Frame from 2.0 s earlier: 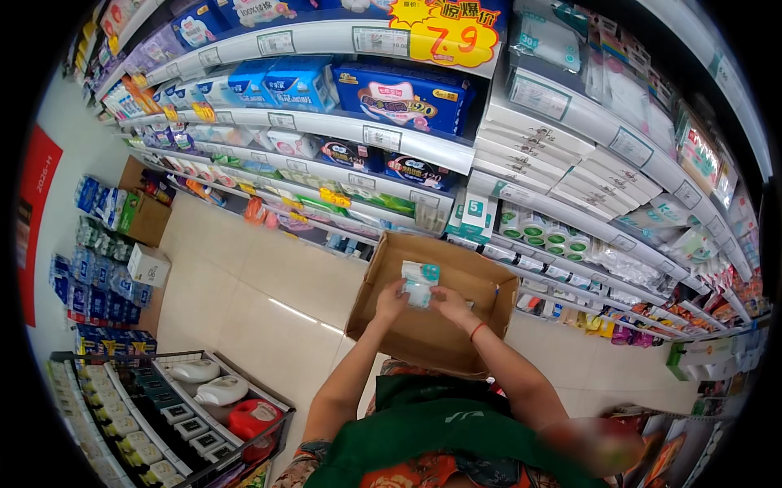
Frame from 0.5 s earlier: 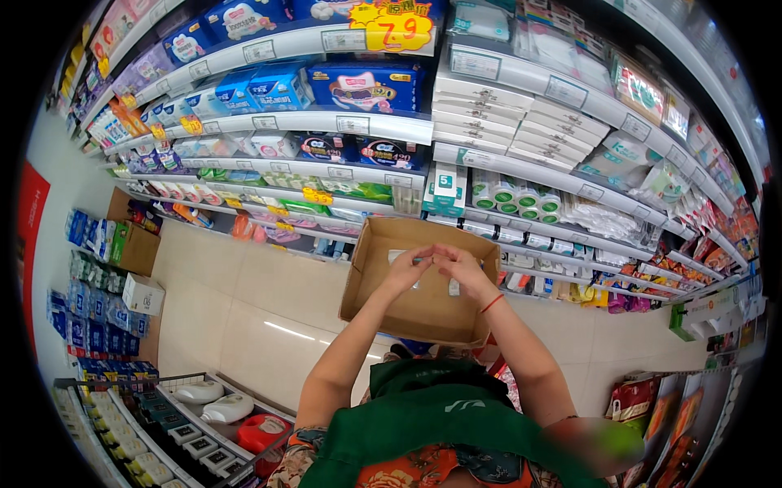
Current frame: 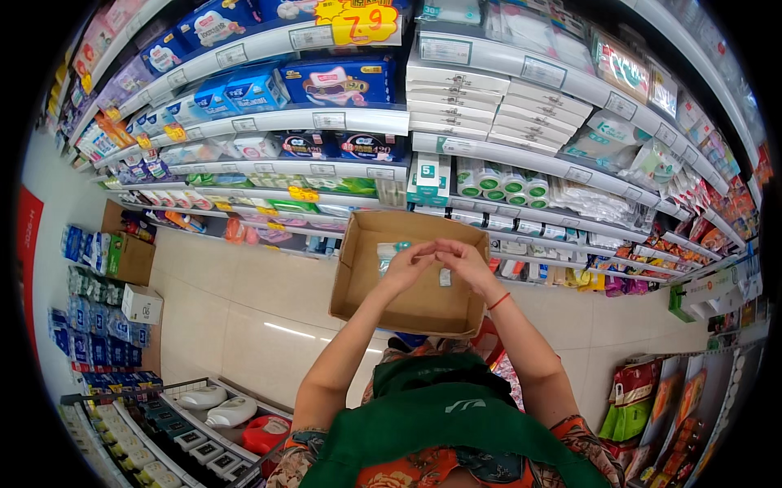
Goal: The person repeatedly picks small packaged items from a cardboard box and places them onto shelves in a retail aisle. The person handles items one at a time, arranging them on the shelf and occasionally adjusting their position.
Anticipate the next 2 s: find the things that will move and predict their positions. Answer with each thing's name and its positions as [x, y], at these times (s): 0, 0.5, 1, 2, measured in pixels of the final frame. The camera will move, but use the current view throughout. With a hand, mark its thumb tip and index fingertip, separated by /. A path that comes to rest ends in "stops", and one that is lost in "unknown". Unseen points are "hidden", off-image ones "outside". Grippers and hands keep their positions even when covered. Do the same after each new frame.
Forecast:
left hand: [432, 258]/[433, 244] [422, 258]/[420, 245] [403, 270]/[404, 257] [356, 277]/[341, 251]
right hand: [439, 254]/[436, 241] [452, 256]/[448, 252] [435, 272]/[434, 266] [453, 303]/[456, 297]

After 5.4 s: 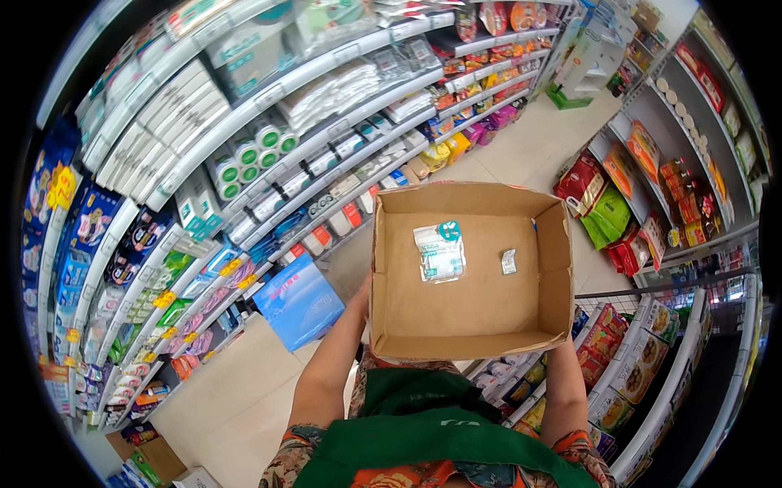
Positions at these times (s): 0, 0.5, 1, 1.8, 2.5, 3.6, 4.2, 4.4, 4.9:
open brown cardboard box: [470, 271] [462, 271] [464, 271] [469, 261] [437, 250] [269, 301] [273, 285] stops
clear packet with teal and white header: [440, 253] [439, 253] [441, 249] [448, 243] [408, 245] [250, 306] [252, 290] stops
right hand: [557, 283]/[533, 285] [532, 281]/[511, 283] [551, 281]/[528, 278] [533, 272]/[542, 248] [504, 244]/[507, 222] [314, 257]/[303, 229] [327, 242]/[315, 211] [323, 239]/[313, 209] [323, 241]/[316, 222]

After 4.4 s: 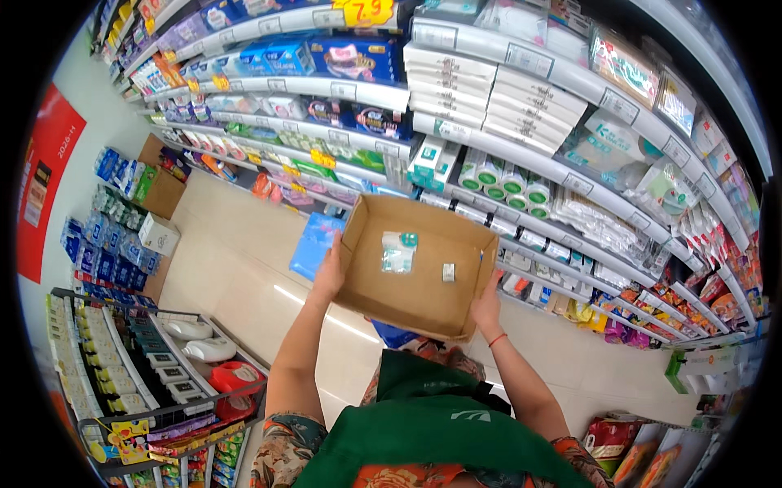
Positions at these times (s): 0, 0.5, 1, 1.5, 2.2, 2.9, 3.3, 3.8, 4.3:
clear packet with teal and white header: [447, 7] [447, 7] [447, 7] [447, 7] [447, 7] outside outside [435, 25] [408, 205]
left hand: [338, 267]/[335, 235] [336, 284]/[319, 262] [357, 280]/[334, 253] [433, 240]/[424, 201] [459, 11]/outside [449, 11]/outside outside [419, 43]/[412, 33] [396, 221]/[391, 209]
right hand: [478, 291]/[498, 267] [476, 291]/[488, 273] [474, 288]/[490, 263] [467, 242]/[475, 215] [484, 8]/outside [480, 2]/[478, 2] outside [485, 55]/[476, 41] [431, 231]/[429, 215]

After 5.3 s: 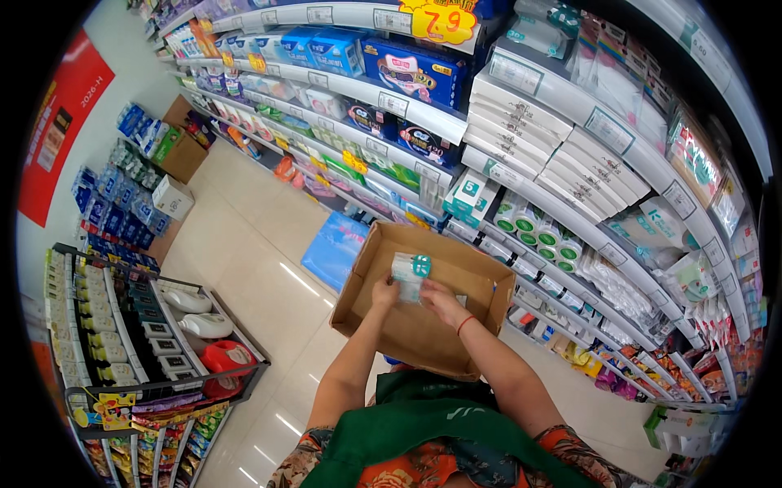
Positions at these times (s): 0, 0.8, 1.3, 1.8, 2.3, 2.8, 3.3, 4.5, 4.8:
clear packet with teal and white header: [541, 30] [541, 30] [541, 30] [542, 29] [547, 28] [546, 17] [541, 18] [414, 268] [410, 279]
left hand: [398, 282]/[395, 271] [480, 205]/[477, 165] [542, 62]/[533, 25] [527, 33]/[517, 17] [532, 45]/[518, 19] [530, 18]/outside [521, 28]/[518, 5] [396, 275]/[400, 261] [394, 286]/[396, 274]
right hand: [419, 291]/[423, 281] [500, 204]/[498, 170] [588, 64]/[573, 42] [575, 44]/[563, 38] [566, 42]/[556, 39] [567, 46]/[559, 34] [588, 57]/[577, 44] [433, 282]/[433, 278] [426, 291]/[431, 286]

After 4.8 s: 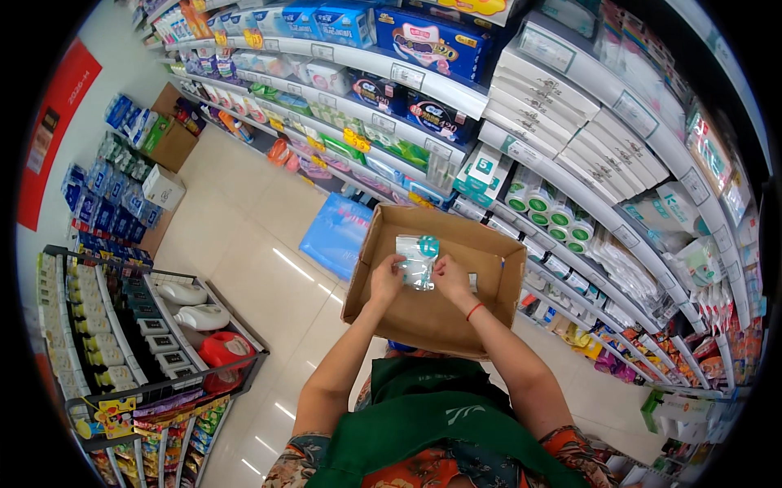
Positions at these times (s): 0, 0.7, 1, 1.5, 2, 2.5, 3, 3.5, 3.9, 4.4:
clear packet with teal and white header: hidden hidden hidden [568, 7] [568, 7] [568, 7] [571, 5] [577, 4] outside outside
left hand: [400, 270]/[402, 257] [403, 272]/[400, 261] [405, 269]/[399, 254] [455, 232]/[451, 203] [562, 105]/[570, 60] [571, 16]/outside [562, 28]/outside [564, 11]/outside outside outside
right hand: [434, 274]/[439, 269] [420, 279]/[425, 269] [420, 274]/[421, 265] [460, 223]/[462, 207] [584, 109]/[578, 76] [589, 41]/[584, 31] [583, 36]/[577, 41] [589, 38]/[583, 42] [590, 33]/[588, 13] [585, 30]/[584, 3]

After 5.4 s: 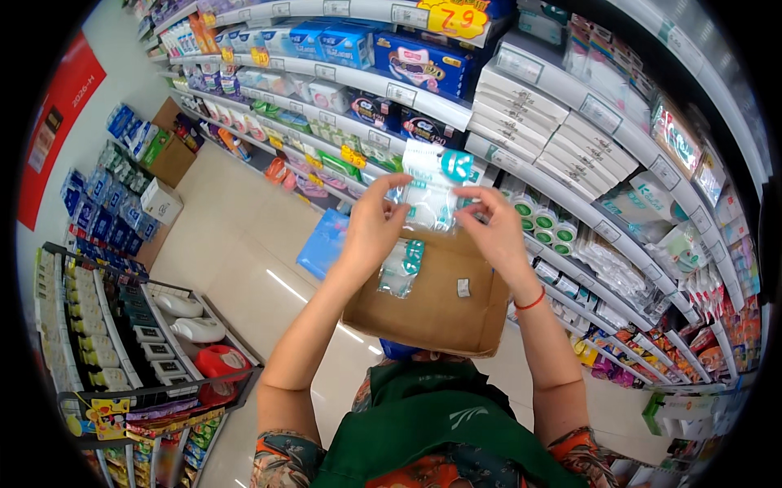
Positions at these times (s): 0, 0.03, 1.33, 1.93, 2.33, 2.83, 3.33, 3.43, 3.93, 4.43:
clear packet with teal and white header: [434, 187] [429, 194] [398, 291] stops
clear packet with multicolored header: [594, 71] [594, 71] [594, 71] [594, 71] [594, 71] [594, 71] [594, 71] [588, 69] [590, 50] [573, 102]
left hand: [405, 211]/[405, 183] [401, 219]/[402, 193] [391, 299]/[387, 284] [427, 265]/[423, 239] [488, 190]/[499, 156] [574, 99]/[584, 72] [584, 85]/[582, 50] [584, 81]/[579, 47] [596, 63]/[590, 36] [570, 129]/[575, 91]
right hand: [460, 217]/[459, 197] [453, 225]/[453, 206] [404, 302]/[408, 291] [432, 258]/[431, 246] [498, 184]/[495, 165] [595, 114]/[598, 91] [619, 105]/[623, 94] [618, 103]/[621, 91] [626, 91]/[627, 75] [610, 147]/[608, 132]

